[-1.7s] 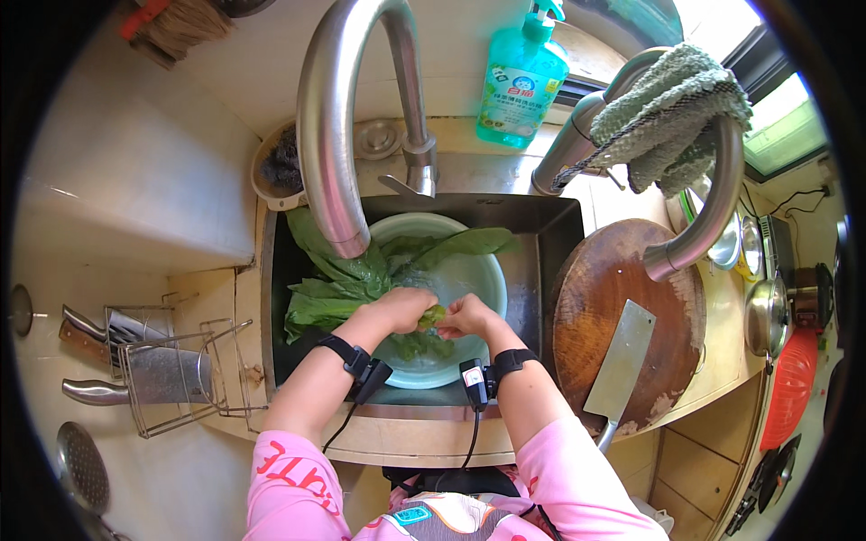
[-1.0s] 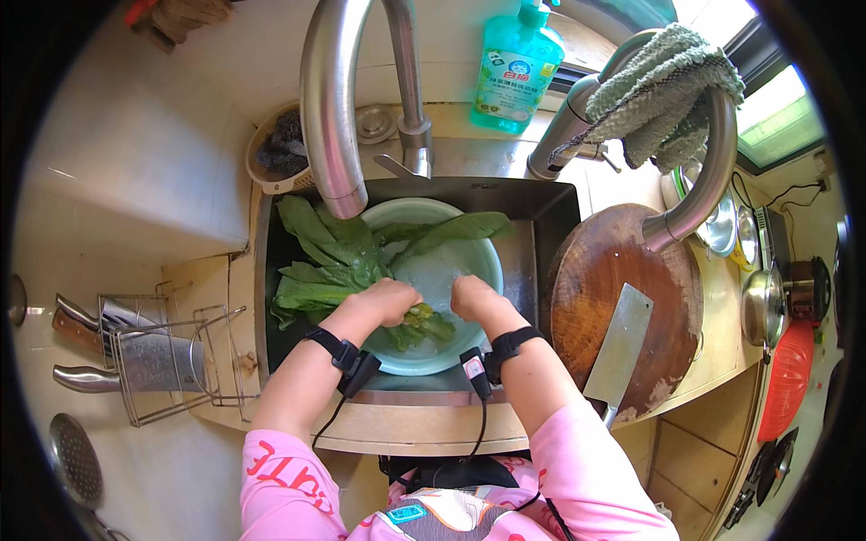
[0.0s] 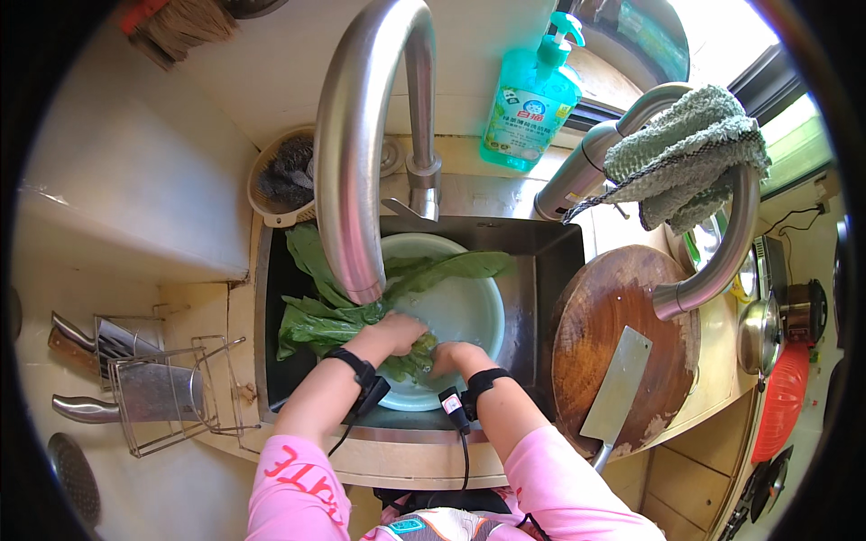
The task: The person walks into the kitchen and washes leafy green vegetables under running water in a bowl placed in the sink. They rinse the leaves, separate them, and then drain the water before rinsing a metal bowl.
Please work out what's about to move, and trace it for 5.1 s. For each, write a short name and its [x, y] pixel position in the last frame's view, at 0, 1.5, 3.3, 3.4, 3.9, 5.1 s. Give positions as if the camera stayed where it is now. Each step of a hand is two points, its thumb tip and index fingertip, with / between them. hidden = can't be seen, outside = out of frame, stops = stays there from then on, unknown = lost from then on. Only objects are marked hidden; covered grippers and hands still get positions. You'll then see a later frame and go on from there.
left hand: [405, 343]/[418, 337] [414, 337]/[429, 324] [413, 351]/[424, 340] [412, 350]/[423, 341] [407, 348]/[421, 341] [334, 321]/[324, 310]
right hand: [434, 376]/[436, 365] [441, 339]/[450, 333] [449, 329]/[463, 324] [449, 335]/[464, 332] [440, 344]/[451, 337] [434, 351]/[440, 325]

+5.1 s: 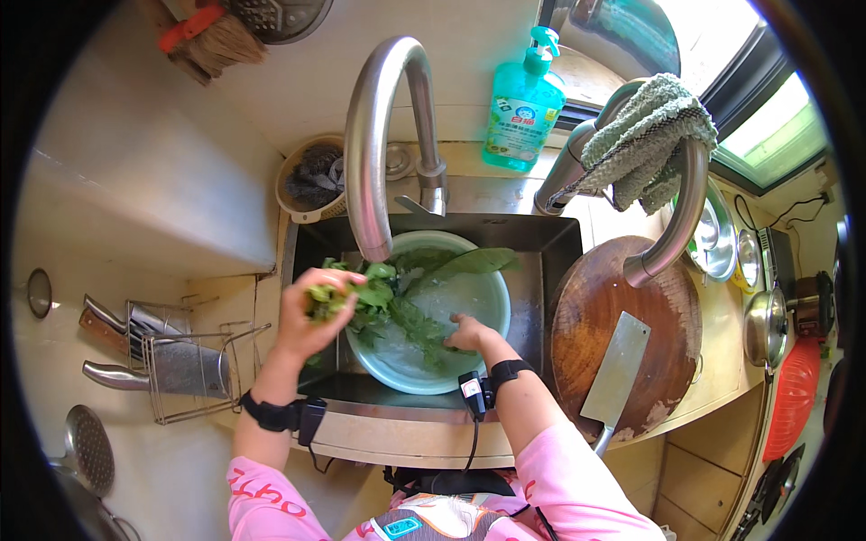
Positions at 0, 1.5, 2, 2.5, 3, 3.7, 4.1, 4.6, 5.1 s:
bunch of leafy greens: [355, 298] [372, 306] [373, 309] [371, 299] [365, 303] [372, 323] [379, 321] [306, 331] [300, 342]
left hand: [352, 303]/[344, 292] [439, 329]/[444, 314] [439, 325]/[442, 310] [443, 321]/[443, 303] [443, 323]/[448, 307] [391, 316]/[392, 276] [399, 315]/[396, 287] [283, 332]/[260, 309] [285, 345]/[261, 330]
right hand: [446, 342]/[453, 319] [468, 328]/[474, 326] [461, 314]/[466, 323] [444, 321]/[440, 322] [450, 364]/[449, 361] [416, 294]/[420, 292] [408, 285]/[412, 286] [410, 319]/[416, 293] [376, 305]/[387, 300]

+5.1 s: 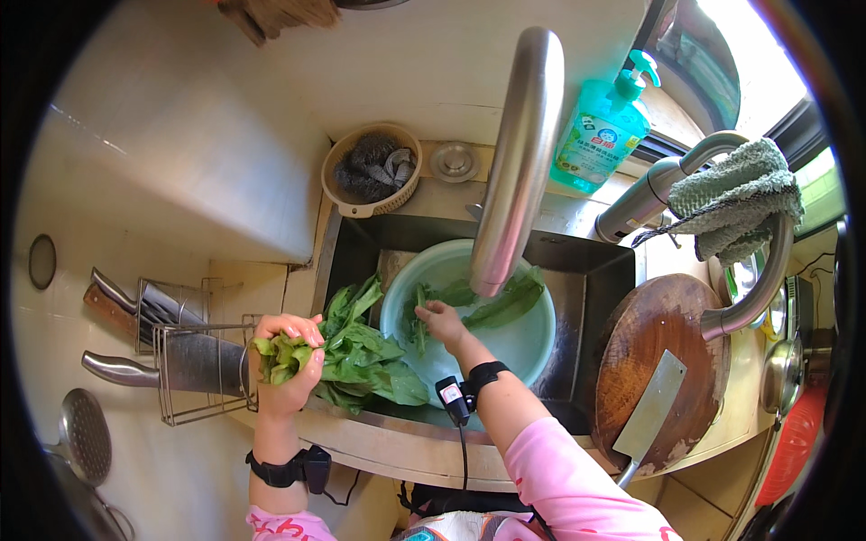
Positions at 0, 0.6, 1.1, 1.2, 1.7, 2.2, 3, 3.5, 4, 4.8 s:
bunch of leafy greens: [341, 352] [392, 350] [373, 344] [368, 344] [364, 344] [362, 345] [359, 347] [351, 349] [338, 358] [397, 342]
long loose green leaf: [506, 304] [506, 304] [506, 304] [506, 304] [506, 304] [506, 304] [506, 304] [506, 304] [434, 339] [413, 367]
small loose green leaf: [419, 318] [445, 284] [396, 324] [387, 326] [378, 321] hidden hidden hidden hidden hidden
left hand: [323, 354]/[298, 335] [394, 354]/[395, 295] [356, 342]/[339, 297] [350, 343]/[330, 308] [345, 336]/[321, 310] [336, 331]/[309, 304] [337, 334]/[308, 304] [323, 335]/[304, 306] [316, 335]/[295, 315] [403, 319]/[394, 276]
right hand: [413, 309]/[423, 304] [432, 293]/[443, 284] [445, 320]/[434, 299] [445, 319]/[432, 297] [416, 322]/[412, 321] [450, 308]/[448, 307] [492, 294]/[490, 290] [502, 305]/[505, 285] [449, 328]/[452, 336] [415, 309]/[409, 285]

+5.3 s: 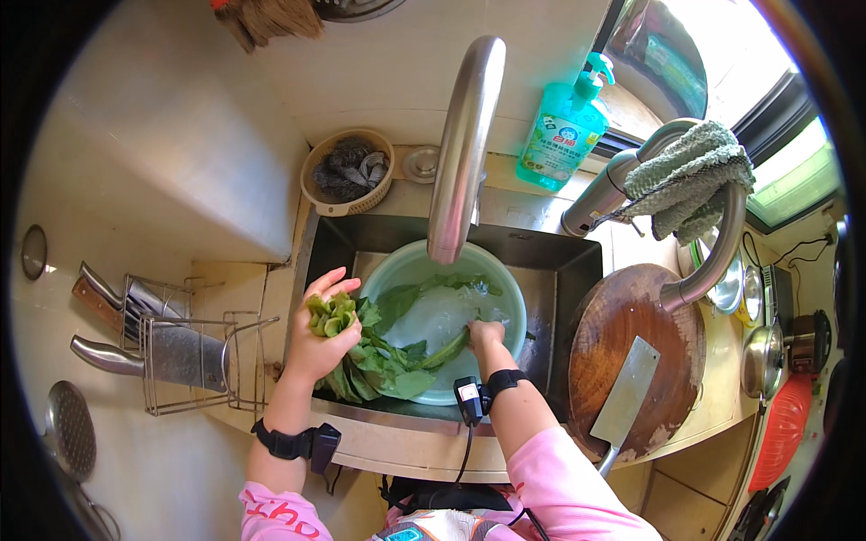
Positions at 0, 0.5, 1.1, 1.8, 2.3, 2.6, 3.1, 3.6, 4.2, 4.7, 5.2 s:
bunch of leafy greens: [365, 349] [352, 353] [348, 356] [346, 361] [349, 376] [352, 375] [362, 376] [366, 360] [262, 404] [267, 405] [281, 394]
light green plastic basin: [444, 322] [444, 322] [444, 322] [444, 322] [444, 322] [444, 322] [444, 322] [444, 322] [438, 310] [441, 317] [470, 324]
left hand: [355, 322]/[340, 272] [343, 341]/[326, 290] [339, 349]/[322, 299] [345, 359]/[329, 308] [350, 363]/[334, 303] [347, 357]/[331, 294] [369, 365]/[358, 317] [338, 344]/[317, 316] [229, 394]/[186, 366] [251, 372]/[217, 340] [263, 357]/[236, 324]
right hand: [465, 316]/[467, 321] [489, 282]/[484, 293] [489, 321]/[487, 317] [496, 267]/[504, 273] [410, 279]/[410, 264] [348, 333]/[346, 316] [354, 331]/[359, 262] [455, 278]/[486, 265] [500, 332]/[505, 336] [502, 327]/[500, 329] [518, 311]/[527, 307]

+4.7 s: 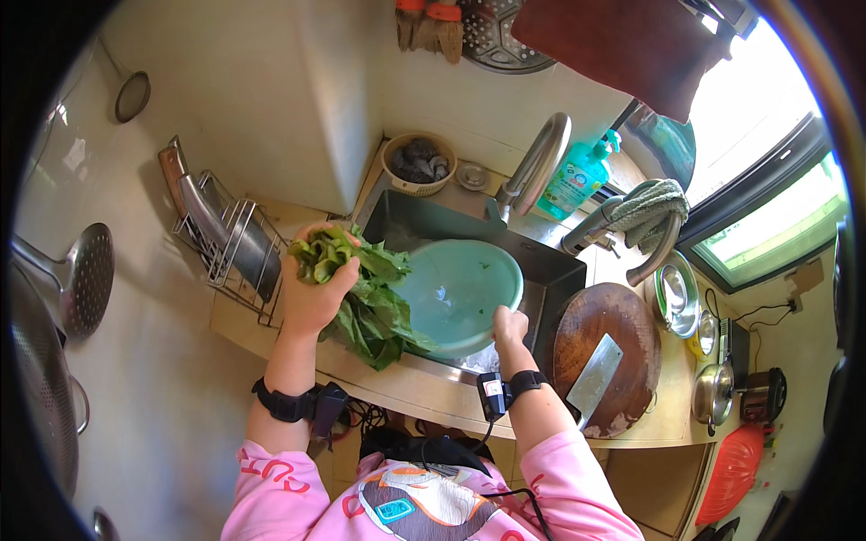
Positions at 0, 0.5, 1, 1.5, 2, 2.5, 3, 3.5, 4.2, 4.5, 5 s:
bunch of leafy greens: [356, 291] [368, 285] [367, 281] [364, 282] [359, 280] [363, 288] [345, 274] [418, 239] [445, 293] [442, 298] [425, 299]
light green plastic basin: [453, 298] [482, 301] [506, 303] [504, 299] [500, 303] [511, 297] [467, 298] [446, 299] stops
left hand: [354, 261]/[336, 229] [369, 253]/[353, 224] [370, 252]/[354, 223] [366, 259]/[349, 226] [360, 259]/[343, 230] [366, 264]/[347, 233] [338, 260]/[302, 225] [385, 227]/[355, 204] [426, 236]/[410, 237] [418, 241]/[402, 246] [408, 262]/[393, 277]
right hand: [503, 311]/[499, 316] [522, 295]/[527, 297] [519, 276]/[525, 264] [517, 257]/[529, 213] [539, 267]/[547, 267] [532, 251]/[536, 246] [518, 300]/[514, 307] [513, 281]/[528, 254] [491, 259]/[496, 232] [462, 272]/[461, 270] [455, 276]/[454, 278]

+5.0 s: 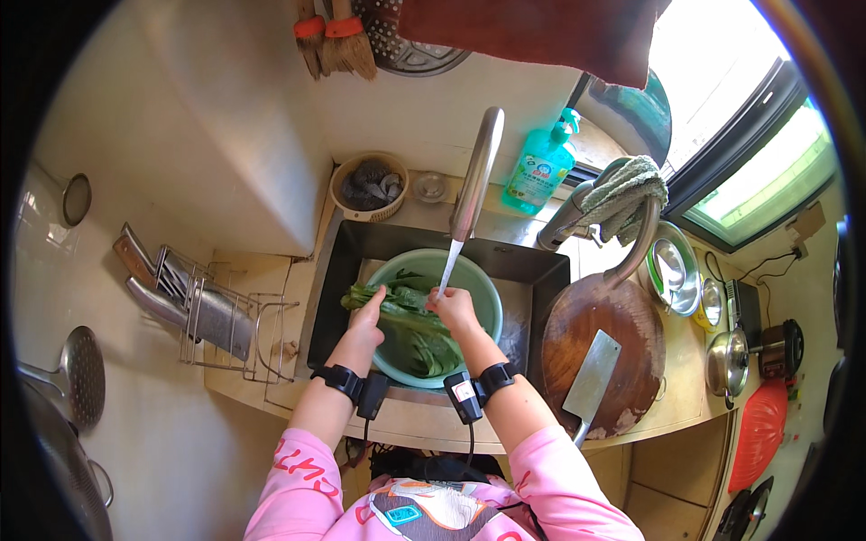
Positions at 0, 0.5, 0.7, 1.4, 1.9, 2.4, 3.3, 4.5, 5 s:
pair of chopsticks: hidden hidden hidden [670, 301] [670, 301] [670, 301] [670, 301] [676, 300] [704, 292]
left hand: [382, 288]/[373, 302] [422, 290]/[423, 289] [427, 279]/[430, 278] [400, 264]/[406, 269] [398, 257]/[403, 265] [408, 277]/[407, 280] [576, 390]/[556, 361] [621, 432]/[607, 416] [646, 409]/[633, 392]
right hand: [431, 294]/[431, 296] [427, 298]/[424, 296] [444, 313]/[449, 302] [482, 349]/[488, 332] [467, 340]/[474, 325] [472, 339]/[482, 327] [635, 363]/[641, 352] [656, 313]/[651, 319] [688, 310]/[682, 313]

